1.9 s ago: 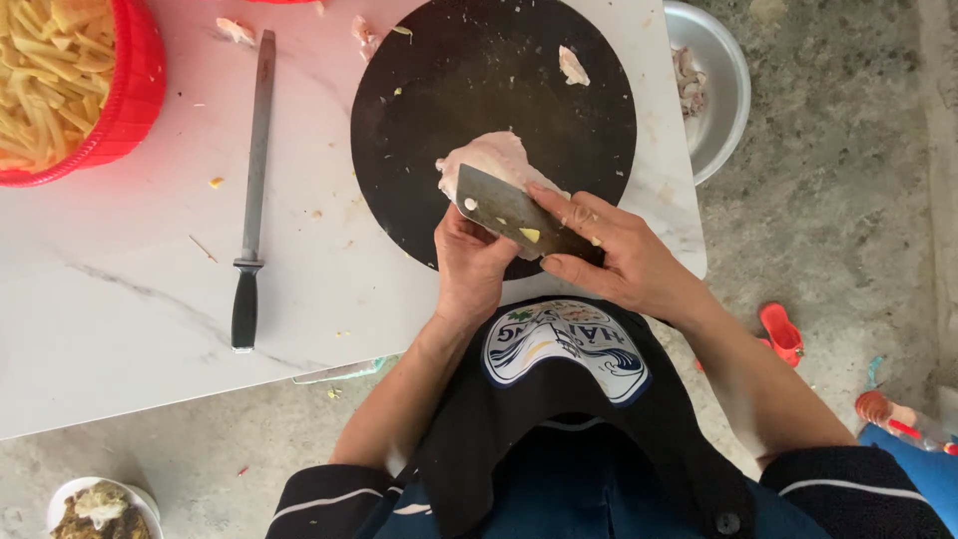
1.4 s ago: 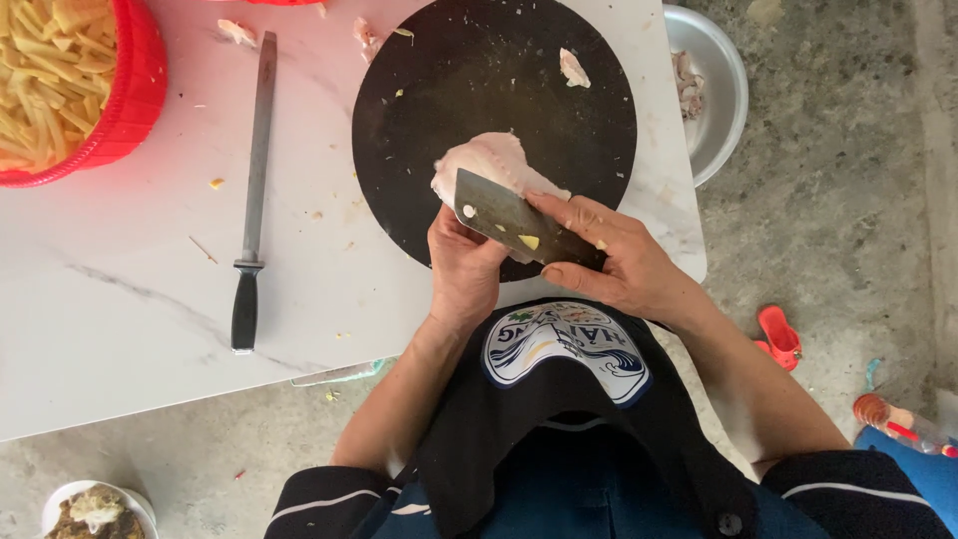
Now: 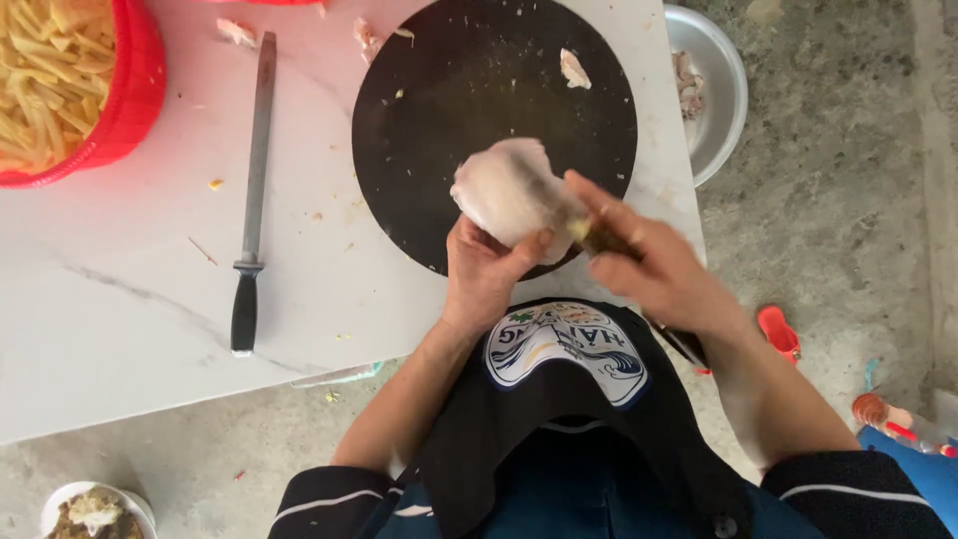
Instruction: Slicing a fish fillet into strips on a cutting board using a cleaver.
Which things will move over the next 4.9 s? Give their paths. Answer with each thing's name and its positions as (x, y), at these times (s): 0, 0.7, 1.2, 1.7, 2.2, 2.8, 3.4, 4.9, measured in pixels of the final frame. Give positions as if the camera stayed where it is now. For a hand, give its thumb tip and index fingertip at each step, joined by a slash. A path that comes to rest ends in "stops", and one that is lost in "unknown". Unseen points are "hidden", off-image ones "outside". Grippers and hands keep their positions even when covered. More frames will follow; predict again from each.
cleaver with wooden handle: (596, 237) (648, 209) (582, 223) (544, 226) (539, 230) (627, 221) (544, 233) (598, 232)
large pale fish fillet: (512, 195) (515, 183) (505, 176) (507, 171) (503, 171) (505, 188) (494, 177) (501, 190)
left hand: (540, 237)/(524, 199) (531, 217)/(511, 159) (507, 200)/(500, 165) (518, 212)/(507, 183) (520, 218)/(507, 193) (524, 220)/(508, 185) (516, 218)/(497, 183) (519, 219)/(506, 184)
right hand: (594, 266)/(575, 185) (662, 208)/(618, 188) (584, 252)/(563, 187) (546, 267)/(541, 187) (543, 272)/(543, 198) (641, 240)/(602, 183) (555, 274)/(546, 197) (620, 248)/(564, 205)

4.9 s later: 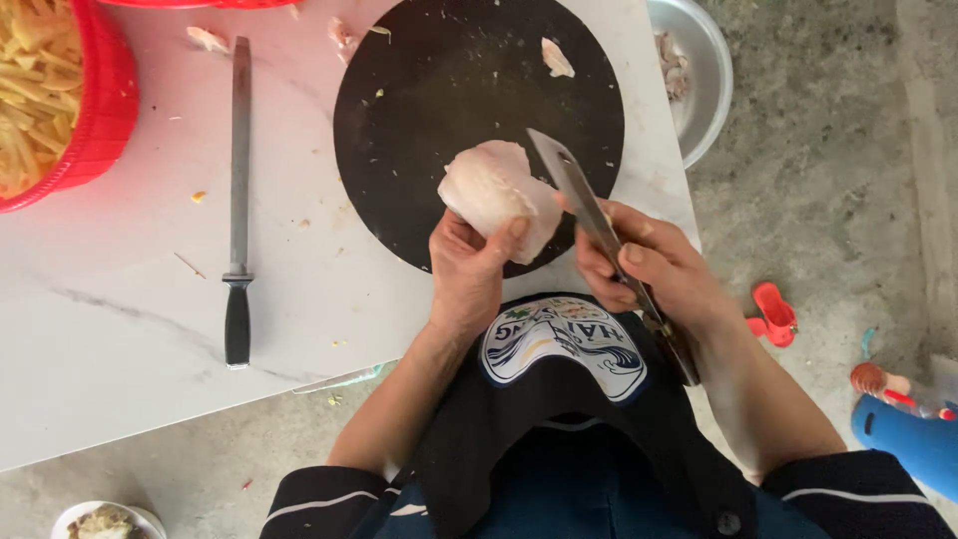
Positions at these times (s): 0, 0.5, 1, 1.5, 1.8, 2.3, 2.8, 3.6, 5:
cleaver with wooden handle: (602, 237) (543, 236) (571, 238) (546, 236) (543, 231) (562, 242) (640, 203) (696, 159) (517, 193)
large pale fish fillet: (500, 196) (503, 187) (502, 202) (501, 193) (498, 189) (499, 198) (515, 200) (531, 199) (522, 166)
left hand: (520, 225)/(504, 189) (525, 238)/(511, 206) (526, 231)/(512, 198) (527, 238)/(512, 207) (527, 238)/(515, 207) (528, 236)/(513, 203) (515, 235)/(508, 186) (493, 172)/(486, 125) (491, 228)/(488, 197)
right hand: (625, 253)/(566, 209) (551, 280)/(544, 200) (587, 274)/(572, 200) (555, 283)/(552, 203) (550, 277)/(550, 201) (578, 281)/(560, 199) (659, 175)/(595, 156) (684, 200)/(659, 183) (544, 265)/(530, 212)

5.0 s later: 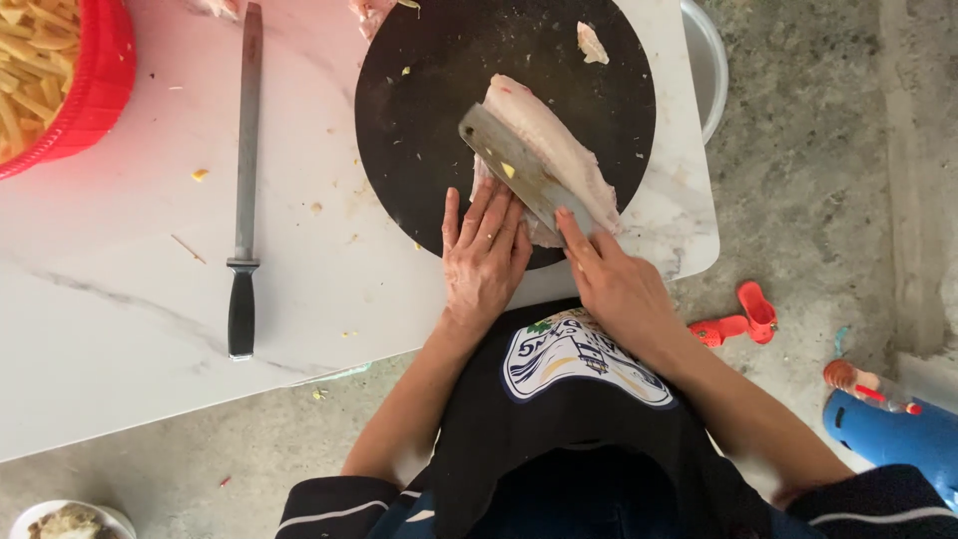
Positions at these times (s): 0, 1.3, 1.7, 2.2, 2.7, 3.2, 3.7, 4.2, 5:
cleaver with wooden handle: (546, 190) (551, 175) (656, 153) (706, 120) (703, 109) (687, 118) (683, 119) (671, 129) (587, 134)
thin fish trimming strip: hidden hidden (609, 159) (609, 159) (416, 14) hidden hidden hidden hidden
left hand: (518, 226)/(518, 193) (518, 234)/(516, 201) (530, 206)/(521, 174) (614, 180)/(612, 170) (434, 45)/(417, 12) (572, 222)/(547, 134) (557, 199)/(549, 130) (559, 176)/(524, 110) (548, 206)/(529, 156)
right hand: (570, 264)/(561, 210) (575, 238)/(570, 191) (692, 196)/(669, 157) (682, 190)/(687, 158) (685, 189)/(686, 154) (673, 195)/(671, 163) (669, 198)/(668, 173) (665, 209)/(658, 179) (626, 179)/(646, 192)

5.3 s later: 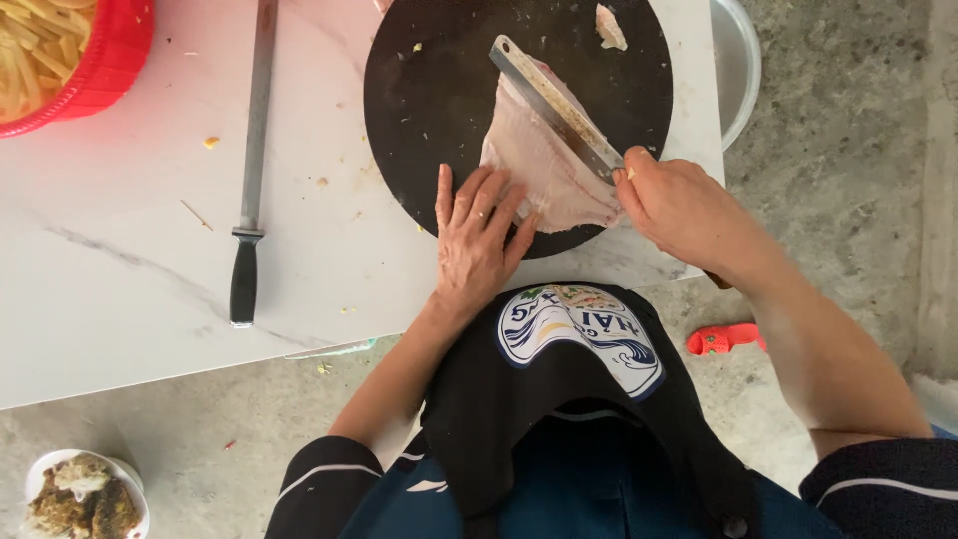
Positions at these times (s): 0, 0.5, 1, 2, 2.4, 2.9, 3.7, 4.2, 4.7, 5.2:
cleaver with wooden handle: (578, 129) (552, 116) (590, 102) (571, 110) (574, 112) (560, 94) (540, 97) (527, 110) (528, 96) (596, 76)
large pale fish fillet: (548, 156) (540, 154) (547, 148) (548, 149) (550, 148) (546, 151) (540, 145) (552, 137) (567, 123) (543, 125)
left hand: (531, 218)/(519, 186) (526, 222)/(516, 193) (531, 158)/(504, 137) (499, 88)/(491, 85) (499, 90)/(491, 86) (500, 94)/(492, 91) (498, 106)/(491, 101) (499, 103)/(507, 83) (453, 96)/(450, 84) (501, 97)/(510, 75)
right hand: (617, 175)/(642, 181) (596, 160)/(621, 163) (624, 146)/(628, 176) (608, 144)/(630, 166) (611, 143)/(633, 169) (589, 126)/(606, 158) (561, 144)/(581, 170) (552, 164)/(566, 160) (555, 164)/(558, 154) (611, 131)/(627, 146)

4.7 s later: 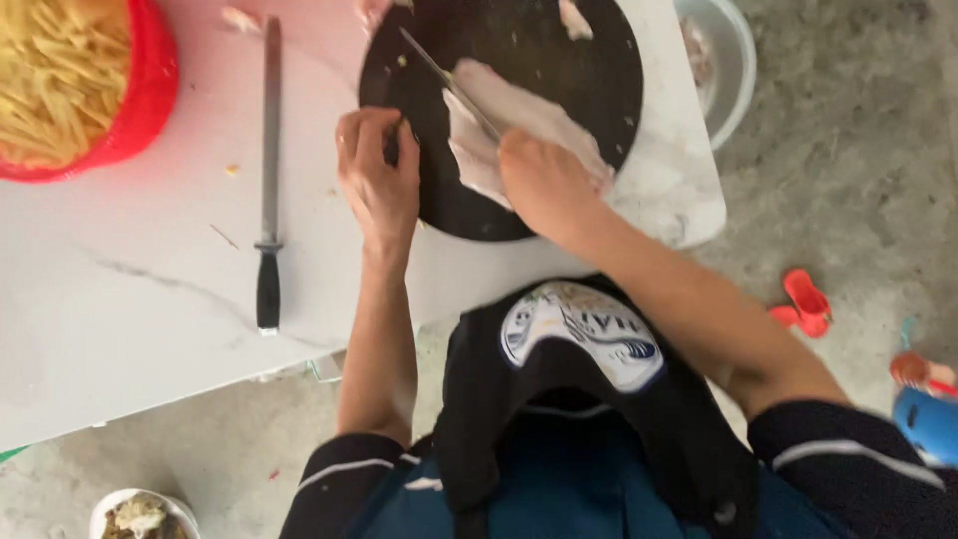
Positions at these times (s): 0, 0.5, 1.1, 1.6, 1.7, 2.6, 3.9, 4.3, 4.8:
cleaver with wooden handle: (479, 117) (526, 89) (547, 126) (549, 120) (553, 121) (669, 129) (700, 93) (693, 101) (647, 109)
large pale fish fillet: (521, 135) (498, 141) (505, 159) (502, 154) (503, 154) (516, 153) (538, 141) (526, 129) (484, 149)
left hand: (402, 132)/(395, 123) (450, 123)/(452, 103) (450, 137)/(449, 125) (440, 151)/(447, 130) (438, 145)/(445, 123) (509, 168)/(456, 155) (573, 75)/(548, 61) (561, 75)/(550, 67) (594, 231)/(575, 205)
right hand: (517, 174)/(518, 164) (550, 136)/(572, 145) (570, 170)/(595, 191) (577, 171)/(605, 190) (579, 171)/(607, 191) (670, 179)/(685, 204) (715, 148)/(724, 170) (707, 150)/(721, 169) (692, 161)/(697, 155)

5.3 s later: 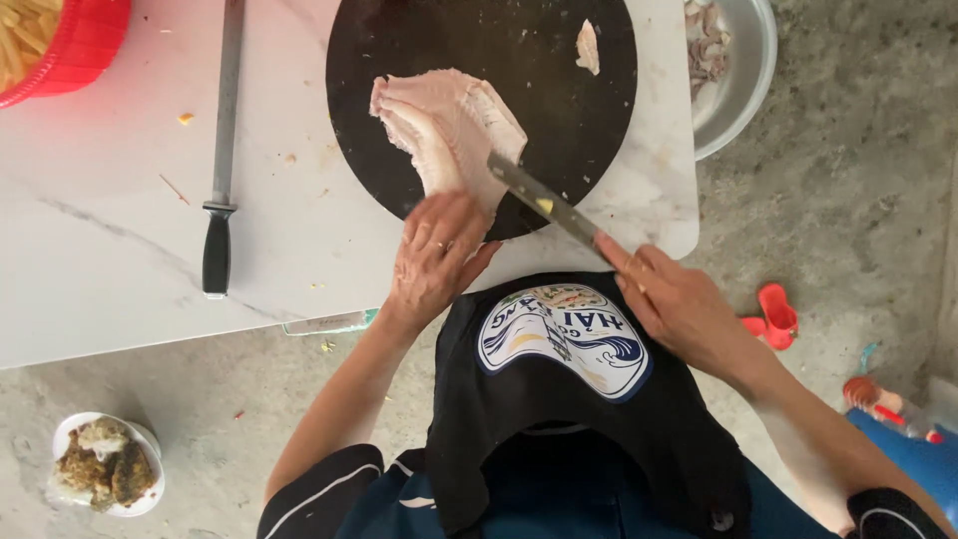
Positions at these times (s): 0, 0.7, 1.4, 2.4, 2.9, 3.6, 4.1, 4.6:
cleaver with wooden handle: (576, 225) (523, 267) (509, 241) (488, 221) (482, 198) (508, 215) (560, 150) (658, 144)
large pale fish fillet: (452, 138) (436, 155) (427, 156) (428, 155) (420, 143) (428, 158) (430, 151) (431, 137)
small pink fish scrap: (587, 46) (587, 46) (587, 46) (587, 46) (587, 46) (587, 46) (574, 43) (561, 39)
ribbed slice of fish: hidden hidden hidden hidden hidden (492, 154) (532, 109) (559, 82)
left hand: (493, 244)/(484, 213) (471, 261)/(466, 222) (460, 256)/(455, 226) (458, 249)/(452, 220) (450, 249)/(450, 223) (451, 250)/(449, 224) (463, 242)/(450, 215) (554, 95)/(564, 76)
right hand: (619, 286)/(599, 236) (544, 338)/(536, 288) (519, 303)/(511, 261) (496, 288)/(496, 247) (503, 268)/(493, 224) (513, 270)/(512, 232) (571, 205)/(564, 168) (668, 185)/(647, 169)

